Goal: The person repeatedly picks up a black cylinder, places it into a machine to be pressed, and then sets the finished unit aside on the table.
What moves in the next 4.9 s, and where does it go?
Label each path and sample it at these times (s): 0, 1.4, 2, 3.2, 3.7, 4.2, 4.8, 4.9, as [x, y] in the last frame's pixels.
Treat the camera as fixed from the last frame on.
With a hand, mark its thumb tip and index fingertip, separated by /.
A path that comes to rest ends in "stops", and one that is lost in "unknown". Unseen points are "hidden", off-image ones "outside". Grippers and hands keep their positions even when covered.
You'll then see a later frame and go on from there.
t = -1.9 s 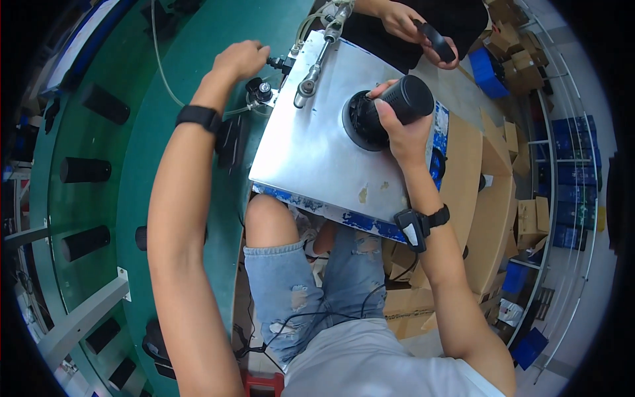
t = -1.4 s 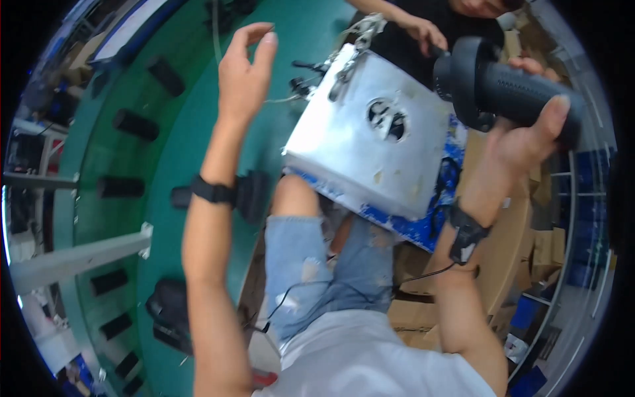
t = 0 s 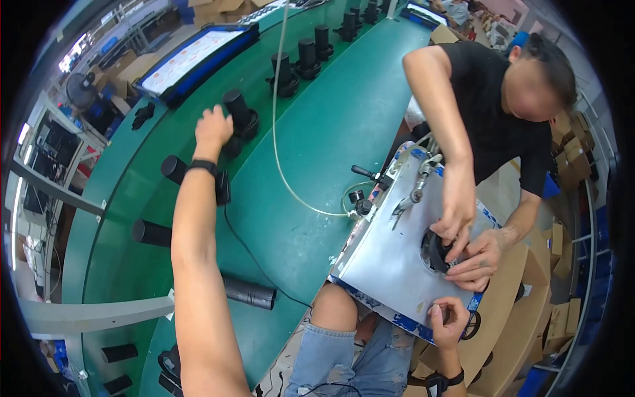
black perforated cylinder: [227, 142] [455, 347] [447, 347] [470, 252] [457, 245] stops
left hand: [231, 116]/[215, 107] [402, 322]/[416, 314] [399, 337]/[413, 329] [406, 339]/[421, 322] [405, 348]/[420, 331] [376, 183]/[375, 169] [359, 172]/[352, 166] [353, 175]/[346, 166]
right hand: [437, 306]/[439, 304] [488, 343]/[485, 297] [467, 348]/[472, 305] [477, 223]/[488, 204] [444, 222]/[464, 214] [443, 241]/[451, 220] [449, 233]/[460, 218] [452, 233]/[463, 220]

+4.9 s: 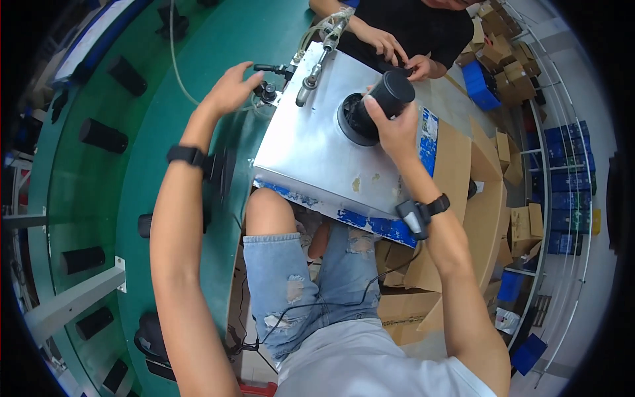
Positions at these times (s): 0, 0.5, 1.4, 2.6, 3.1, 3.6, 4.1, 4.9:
black perforated cylinder: [382, 102] [255, 143] hidden [102, 133] stops
black perforated cylinder: [104, 136] [104, 136] hidden [431, 238] [438, 254] [428, 191] [395, 108] [386, 107]
left hand: [257, 67]/[251, 64] [254, 213]/[206, 159] [112, 49]/[101, 33] [362, 262]/[341, 208] [350, 222]/[374, 226] [344, 210]/[365, 199] [359, 224]/[368, 211] [354, 223]/[362, 213]
right hand: [375, 100]/[385, 87] [279, 239]/[265, 106] [390, 178]/[389, 170] [452, 226]/[409, 172] [465, 263]/[450, 197] [453, 189]/[440, 142] [377, 106]/[394, 87] [379, 93]/[391, 79]

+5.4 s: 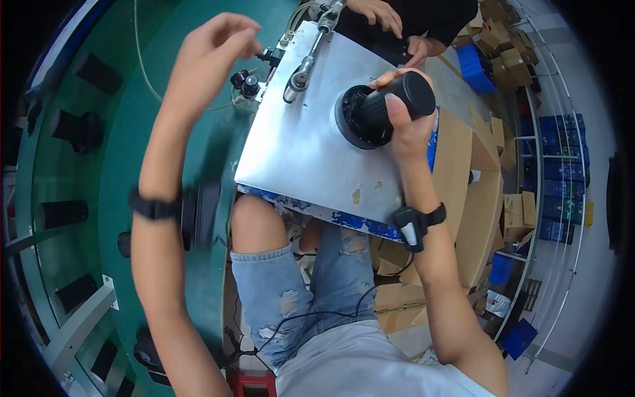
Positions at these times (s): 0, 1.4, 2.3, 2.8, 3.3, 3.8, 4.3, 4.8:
black perforated cylinder: [395, 104] [58, 261] [63, 227] stops
black perforated cylinder: [98, 73] [98, 73] [120, 53] [130, 178] [397, 218] [413, 217] [393, 93] [392, 85]
left hand: [252, 35]/[256, 35] [63, 225]/[52, 239] [127, 47]/[118, 23] [81, 123]/[82, 115] [368, 297]/[353, 243] [331, 242]/[358, 247] [330, 236]/[335, 232] [333, 243]/[337, 237]
right hand: [388, 98]/[397, 72] [407, 169]/[407, 152] [399, 190]/[401, 183] [396, 188]/[399, 176] [456, 244]/[414, 200] [460, 250]/[462, 197] [397, 96]/[406, 62] [405, 99]/[389, 52]

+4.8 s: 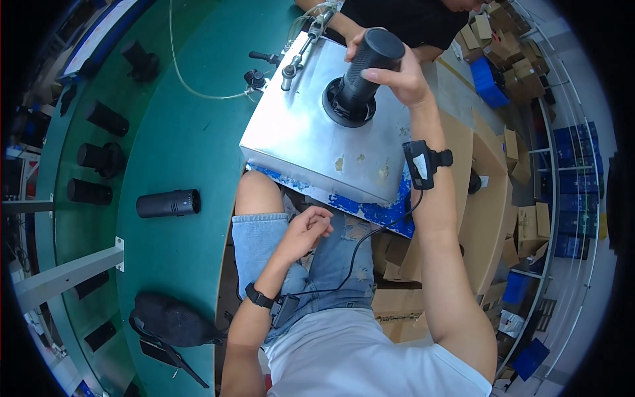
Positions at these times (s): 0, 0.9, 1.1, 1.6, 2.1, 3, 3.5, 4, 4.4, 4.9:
black perforated cylinder: [366, 73] [364, 87] [370, 90] [375, 91] [393, 46] [89, 223] [87, 174] stops
black perforated cylinder: [107, 118] [107, 118] [107, 118] [107, 118] [107, 118] [107, 118] [109, 78] [88, 61] [286, 224] [363, 171]
black valve lever: [260, 56] [260, 56] [260, 56] [277, 58] [271, 57] [259, 57] stops
left hand: [327, 220]/[332, 217] [328, 222]/[332, 217] [308, 195]/[314, 188] [276, 45]/[265, 50] [298, 154]/[238, 61] [71, 199]/[55, 213] [122, 67]/[112, 51] [116, 49]/[107, 27] [252, 258]/[273, 179] [298, 211]/[336, 215]
right hand: [370, 78]/[356, 46] [351, 68]/[373, 61] [356, 76]/[374, 63] [360, 77]/[374, 61] [445, 67]/outside [355, 164]/[357, 158] [364, 173]/[366, 172] [362, 172]/[364, 169] [327, 198]/[261, 192] [414, 194]/[379, 132]

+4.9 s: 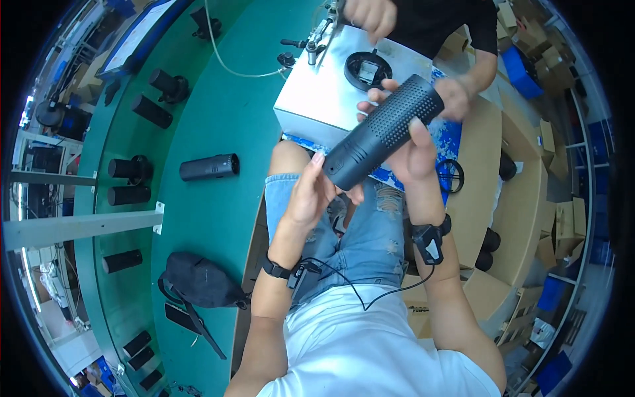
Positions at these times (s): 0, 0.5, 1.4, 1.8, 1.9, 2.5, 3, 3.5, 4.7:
black perforated cylinder: [384, 132] [396, 56] [383, 59] [381, 61] [379, 62] outside [323, 49] [301, 90] [248, 111]
left hand: [319, 153]/[356, 162] [357, 171]/[364, 167] [341, 152]/[348, 147] [286, 31]/[287, 29] [289, 40]/[293, 33] [237, 20]/outside [330, 165]/[233, 59] [298, 217]/[263, 85] [203, 177]/[206, 136]
right hand: [415, 123]/[384, 83] [398, 47]/[406, 28] [372, 51]/[378, 39] stops

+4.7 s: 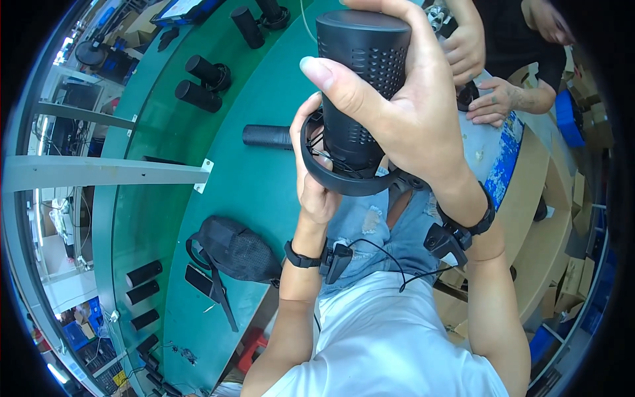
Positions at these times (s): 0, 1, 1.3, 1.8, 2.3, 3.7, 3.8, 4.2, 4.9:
black perforated cylinder: [359, 94] [398, 107] [419, 112] [436, 129] [413, 125] [199, 86] stops
black perforated cylinder: [247, 27] [247, 27] [247, 27] [247, 27] [247, 27] [247, 27] outside outside [494, 142]
left hand: [318, 154]/[306, 106] [360, 206]/[343, 112] [403, 223]/[340, 117] [394, 223]/[359, 107] [352, 175]/[366, 123] [281, 6]/outside [279, 8]/outside outside [443, 141]/[463, 155]
right hand: [309, 96]/[360, 3] [407, 98]/outside [408, 131]/[425, 16] [439, 156]/[476, 36] [443, 163]/[420, 31] [391, 196]/[391, 174] [396, 196]/[396, 176] [420, 186]/[414, 167] [550, 168]/[525, 106]

